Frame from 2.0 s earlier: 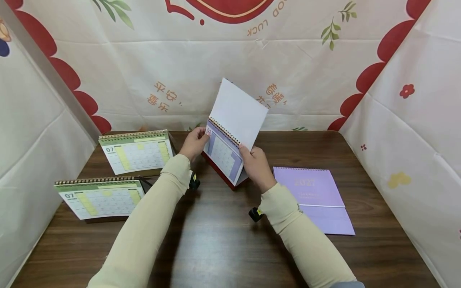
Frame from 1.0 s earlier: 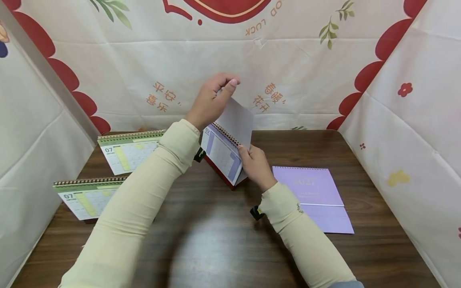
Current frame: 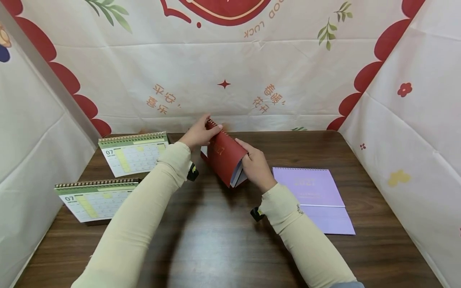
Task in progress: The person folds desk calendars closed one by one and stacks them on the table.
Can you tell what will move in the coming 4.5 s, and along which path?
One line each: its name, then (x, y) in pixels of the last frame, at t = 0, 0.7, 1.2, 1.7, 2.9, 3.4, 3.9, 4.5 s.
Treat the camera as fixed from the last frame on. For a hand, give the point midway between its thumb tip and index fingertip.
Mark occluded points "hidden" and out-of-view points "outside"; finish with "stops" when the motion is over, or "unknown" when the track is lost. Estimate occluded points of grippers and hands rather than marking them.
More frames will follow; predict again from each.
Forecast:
red desk calendar: (225, 155) (225, 155) (224, 156) (225, 157) (227, 157) (230, 156) (232, 144) (232, 147)
left hand: (223, 120) (221, 130) (222, 132) (220, 137) (212, 153) (212, 155) (210, 146) (210, 146)
right hand: (245, 144) (245, 147) (244, 149) (243, 154) (261, 163) (266, 159) (271, 145) (269, 138)

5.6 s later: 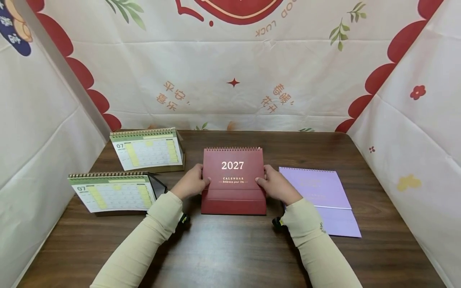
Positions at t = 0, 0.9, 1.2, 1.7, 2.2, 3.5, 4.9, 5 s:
red desk calendar: (233, 181) (233, 188) (233, 190) (233, 191) (234, 190) (234, 191) (235, 181) (239, 179)
left hand: (215, 174) (215, 184) (215, 182) (238, 177) (240, 182) unknown
right hand: (265, 172) (264, 181) (264, 174) (254, 171) (250, 175) (250, 176) (270, 169) (273, 167)

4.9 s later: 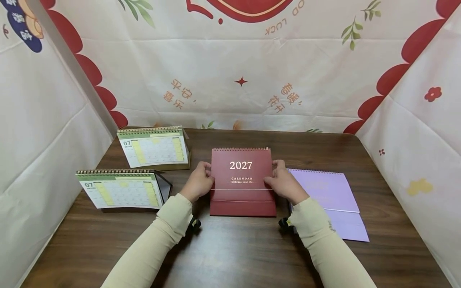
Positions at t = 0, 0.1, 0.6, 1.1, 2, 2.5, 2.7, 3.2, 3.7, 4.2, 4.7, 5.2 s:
red desk calendar: (242, 182) (246, 180) (290, 185) (328, 200) (325, 204) stops
left hand: (220, 172) (223, 171) (263, 173) (306, 192) (306, 206) (303, 199) (293, 185) (254, 160) (243, 162) (224, 158) (170, 142) (88, 147)
right hand: (276, 170) (279, 168) (318, 174) (357, 190) (354, 196) (356, 189) (353, 177) (309, 164) (273, 163) (260, 165) (244, 164) (212, 168)

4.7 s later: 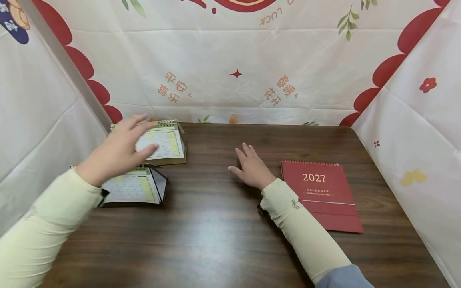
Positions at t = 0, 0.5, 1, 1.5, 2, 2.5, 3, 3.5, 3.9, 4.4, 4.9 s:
brown desk calendar: (126, 188) (126, 188) (126, 188) (120, 184) (123, 182) (124, 180) (127, 181) (127, 181) (128, 182) (125, 177) (127, 177)
left hand: (164, 136) (81, 142) unknown
right hand: (240, 158) (208, 162) (171, 181) (162, 188) (159, 193) (152, 203) (145, 214) (148, 214) (161, 204) (132, 192) (133, 180)

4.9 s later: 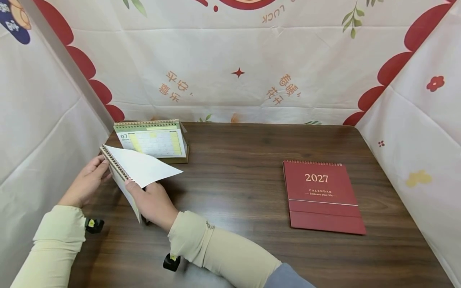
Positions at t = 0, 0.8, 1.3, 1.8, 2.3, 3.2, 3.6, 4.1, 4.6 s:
brown desk calendar: (128, 178) (121, 172) (121, 171) (116, 174) (115, 185) (126, 180) (126, 180) (128, 181) (141, 176)
left hand: (118, 158) (112, 157) (71, 104) (73, 137) (111, 161) (119, 166) (120, 169) (123, 172) (129, 167)
right hand: (134, 181) (132, 175) (133, 176) (133, 177) (137, 179) (136, 184) (141, 187) (145, 194) (171, 179)

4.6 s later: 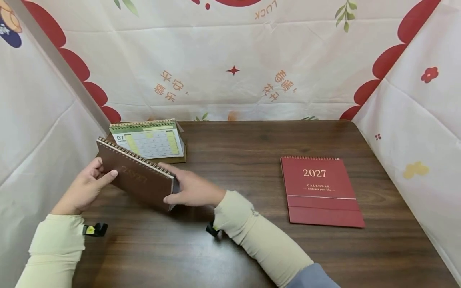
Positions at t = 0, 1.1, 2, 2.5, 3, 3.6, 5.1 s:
brown desk calendar: (138, 177) (226, 160) (235, 157) (234, 160) (235, 171) (236, 178) hidden
left hand: (126, 168) (205, 154) (215, 154) (214, 156) (218, 170) (218, 173) unknown
right hand: (168, 179) (262, 146) (271, 145) (269, 145) (268, 158) (269, 170) unknown

